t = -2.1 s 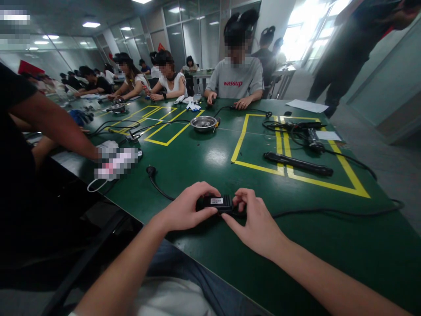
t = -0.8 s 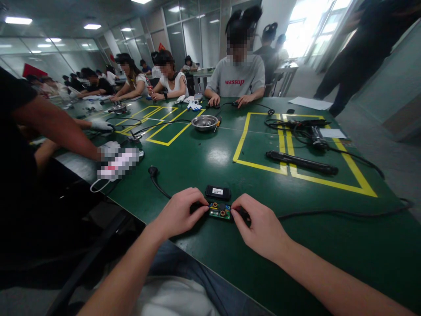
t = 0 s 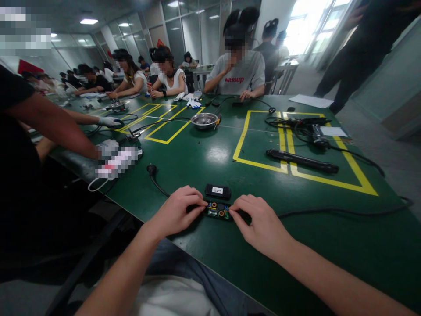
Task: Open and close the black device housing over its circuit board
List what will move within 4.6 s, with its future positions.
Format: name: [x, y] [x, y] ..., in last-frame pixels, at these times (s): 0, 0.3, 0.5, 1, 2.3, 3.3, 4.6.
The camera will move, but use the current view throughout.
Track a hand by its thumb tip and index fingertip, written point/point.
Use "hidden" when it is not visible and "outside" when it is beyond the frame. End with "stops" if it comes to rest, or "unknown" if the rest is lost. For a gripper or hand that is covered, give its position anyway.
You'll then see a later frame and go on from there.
black housing cover with white label: [218, 191] [218, 192] [216, 189] [219, 208] [217, 192] [215, 187] [214, 189]
left hand: [205, 207]/[207, 211] [210, 196]/[219, 195] [215, 194]/[220, 187] [216, 215]/[223, 207] [207, 208]/[206, 210] [209, 194]/[213, 184] [206, 196]/[208, 190]
right hand: [232, 210]/[231, 218] [232, 210]/[229, 213] [233, 211]/[228, 192] [227, 216]/[225, 206] [232, 211]/[231, 214] [234, 214]/[230, 194] [232, 213]/[230, 206]

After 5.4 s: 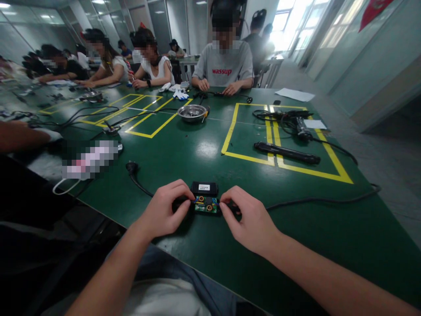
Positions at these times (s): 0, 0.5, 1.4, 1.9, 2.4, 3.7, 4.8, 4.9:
black housing cover with white label: [205, 188] [205, 188] [194, 182] [207, 204] [206, 204] [202, 189] [196, 183] [202, 188]
left hand: [189, 201]/[193, 206] [187, 201]/[190, 206] [188, 187]/[192, 181] [199, 208]/[207, 202] [200, 209]/[206, 197] [192, 201]/[192, 207] [188, 187]/[192, 180] [194, 194]/[199, 186]
right hand: [222, 204]/[220, 208] [224, 203]/[222, 209] [223, 205]/[217, 197] [216, 211]/[214, 202] [217, 212]/[215, 202] [220, 207]/[218, 209] [229, 201]/[219, 195] [231, 202]/[221, 191]

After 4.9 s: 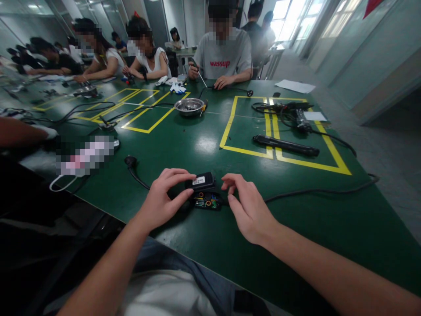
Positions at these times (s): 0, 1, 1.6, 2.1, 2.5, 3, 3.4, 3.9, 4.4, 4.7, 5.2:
black housing cover with white label: [200, 182] [206, 196] [202, 184] [202, 184] [202, 184] [202, 184] [201, 181] [204, 196] [206, 201] [205, 201] [197, 181]
left hand: [192, 189]/[197, 180] [197, 199]/[200, 186] [191, 194]/[191, 195] [191, 199]/[191, 201] [192, 201]/[192, 203] [193, 202]/[192, 205] [194, 189]/[201, 182] [197, 201]/[204, 195] [200, 209]/[205, 198] [200, 209]/[204, 198] [189, 190]/[187, 185]
right hand: [230, 195]/[220, 185] [222, 197]/[217, 192] [220, 202]/[217, 203] [220, 199]/[217, 203] [220, 202]/[218, 206] [222, 201]/[219, 209] [220, 202]/[217, 208] [217, 208]/[214, 185] [219, 207]/[214, 199] [217, 208]/[215, 201] [221, 205]/[220, 197]

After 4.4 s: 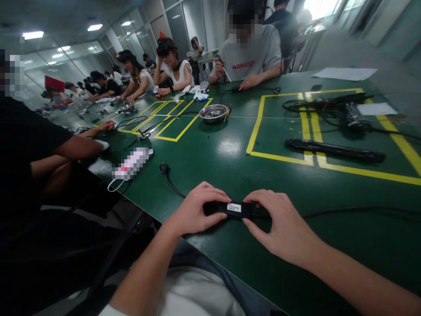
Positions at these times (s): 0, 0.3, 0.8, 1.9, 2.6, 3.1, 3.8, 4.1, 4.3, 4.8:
black housing cover with white label: [235, 209] [234, 209] [225, 188] [228, 192] [235, 207] [235, 210] [228, 192] stops
left hand: [229, 216]/[233, 206] [229, 216]/[233, 206] [217, 197]/[215, 192] [218, 205]/[220, 210] [226, 208]/[232, 200] [230, 216]/[235, 206] [218, 194]/[222, 190] [219, 206]/[220, 209] stops
right hand: [249, 216]/[244, 208] [247, 217]/[244, 209] [251, 214]/[250, 206] [253, 210]/[254, 218] [251, 219]/[245, 194] [244, 217]/[244, 210] [252, 213]/[249, 213] [251, 212]/[249, 214] [250, 211]/[249, 214] [252, 208]/[252, 216]

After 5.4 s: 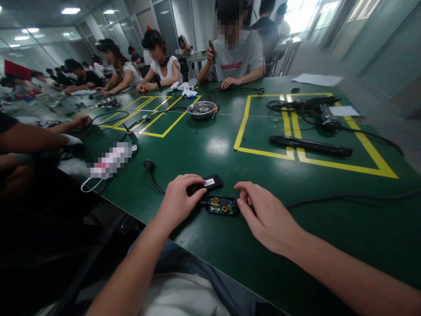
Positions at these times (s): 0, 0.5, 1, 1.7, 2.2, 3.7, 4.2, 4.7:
black housing cover with white label: [209, 183] [221, 204] [216, 190] [215, 187] [215, 187] [221, 205] stops
left hand: [204, 189]/[207, 184] [216, 210]/[221, 203] [209, 196]/[209, 192] [207, 198]/[206, 200] [204, 203]/[203, 209] [213, 212]/[219, 202] stops
right hand: [239, 200]/[233, 193] [232, 212]/[229, 203] [234, 206]/[233, 197] [238, 207]/[235, 210] [237, 204]/[236, 210] [230, 212]/[227, 203] stops

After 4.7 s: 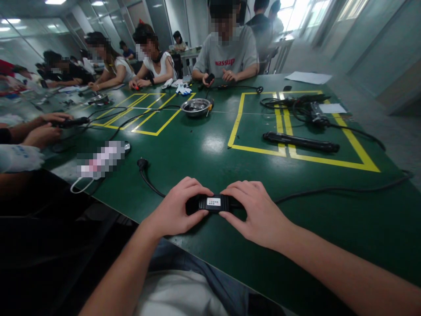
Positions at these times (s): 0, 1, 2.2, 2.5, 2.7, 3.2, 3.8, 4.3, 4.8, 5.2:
black housing cover with white label: [214, 203] [209, 182] [209, 182] [209, 182] [209, 182] [201, 179] [215, 202] [214, 202] [208, 183] [210, 184]
left hand: [208, 209]/[213, 198] [200, 199]/[199, 200] [194, 196]/[197, 200] [194, 195]/[197, 199] [195, 196]/[199, 200] [196, 185]/[201, 180] [209, 207]/[216, 201] [210, 207]/[214, 200] [200, 190]/[200, 187] [199, 196]/[199, 198]
right hand: [224, 209]/[220, 201] [232, 204]/[229, 206] [233, 196]/[229, 201] [233, 197]/[229, 203] [233, 199]/[230, 204] [232, 198]/[227, 199] [225, 210]/[222, 201] [224, 210]/[222, 202] [229, 204]/[226, 193] [231, 204]/[228, 207]

